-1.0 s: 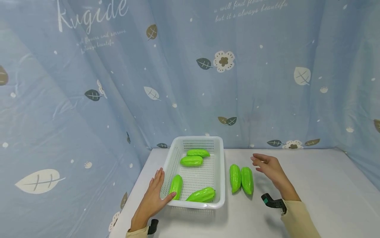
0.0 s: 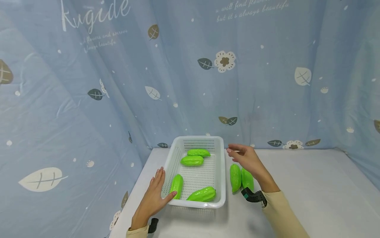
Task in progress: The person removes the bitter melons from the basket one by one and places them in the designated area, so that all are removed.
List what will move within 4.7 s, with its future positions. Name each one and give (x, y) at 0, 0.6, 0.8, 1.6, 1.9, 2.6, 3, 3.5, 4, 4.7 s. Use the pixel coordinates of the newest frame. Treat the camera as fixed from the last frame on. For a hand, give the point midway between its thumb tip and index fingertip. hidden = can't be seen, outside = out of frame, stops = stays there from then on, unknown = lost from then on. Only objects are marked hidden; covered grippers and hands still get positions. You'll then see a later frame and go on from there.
right hand: (227, 149) (212, 151) (208, 152) (191, 160) (186, 163) (183, 169) (179, 173) (175, 181) (177, 180) (177, 177)

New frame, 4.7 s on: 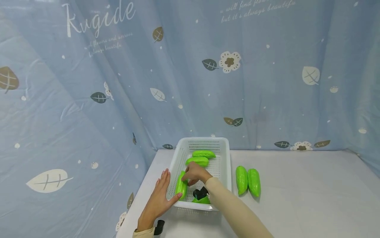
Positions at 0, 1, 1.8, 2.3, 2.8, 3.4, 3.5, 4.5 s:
green bitter melon: (182, 185) (186, 175) (194, 167) (204, 161) (215, 156) (228, 154) (230, 154) (252, 158)
right hand: (182, 178) (186, 170) (196, 161) (208, 154) (219, 150) (233, 147) (235, 147) (259, 151)

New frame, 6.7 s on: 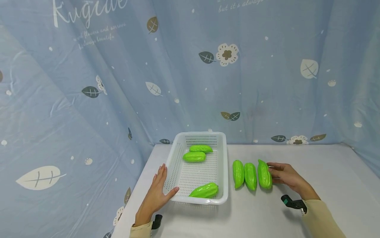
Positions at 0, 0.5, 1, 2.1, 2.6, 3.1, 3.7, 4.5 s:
right hand: (269, 169) (268, 169) (268, 170) (274, 163) (267, 150) (247, 146) (219, 151) (199, 165)

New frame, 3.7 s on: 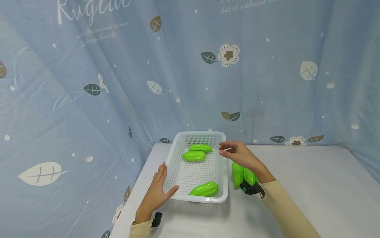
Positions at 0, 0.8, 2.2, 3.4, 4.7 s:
green bitter melon: (205, 189) (205, 189) (205, 189) (201, 189) (205, 171)
right hand: (219, 150) (199, 164) (196, 188) (198, 189) (202, 167)

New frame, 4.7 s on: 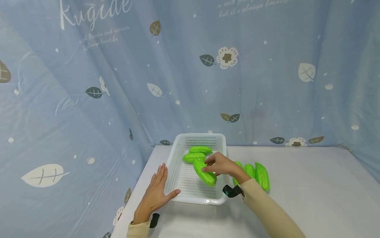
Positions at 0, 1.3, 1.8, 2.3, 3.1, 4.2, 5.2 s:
green bitter melon: (204, 172) (232, 158) (248, 154) (261, 157) (274, 161) (279, 168) (279, 175)
right hand: (202, 168) (232, 153) (250, 151) (265, 152) (281, 159) (285, 167) (284, 172)

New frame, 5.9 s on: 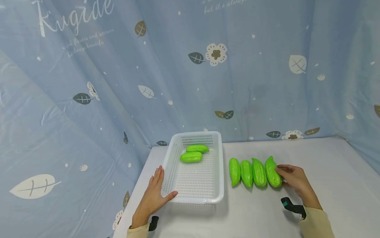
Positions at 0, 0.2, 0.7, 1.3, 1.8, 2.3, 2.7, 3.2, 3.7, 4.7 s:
right hand: (278, 168) (278, 168) (278, 169) (278, 168) (285, 164) (269, 149) (244, 143) (221, 144) (204, 146) (191, 151)

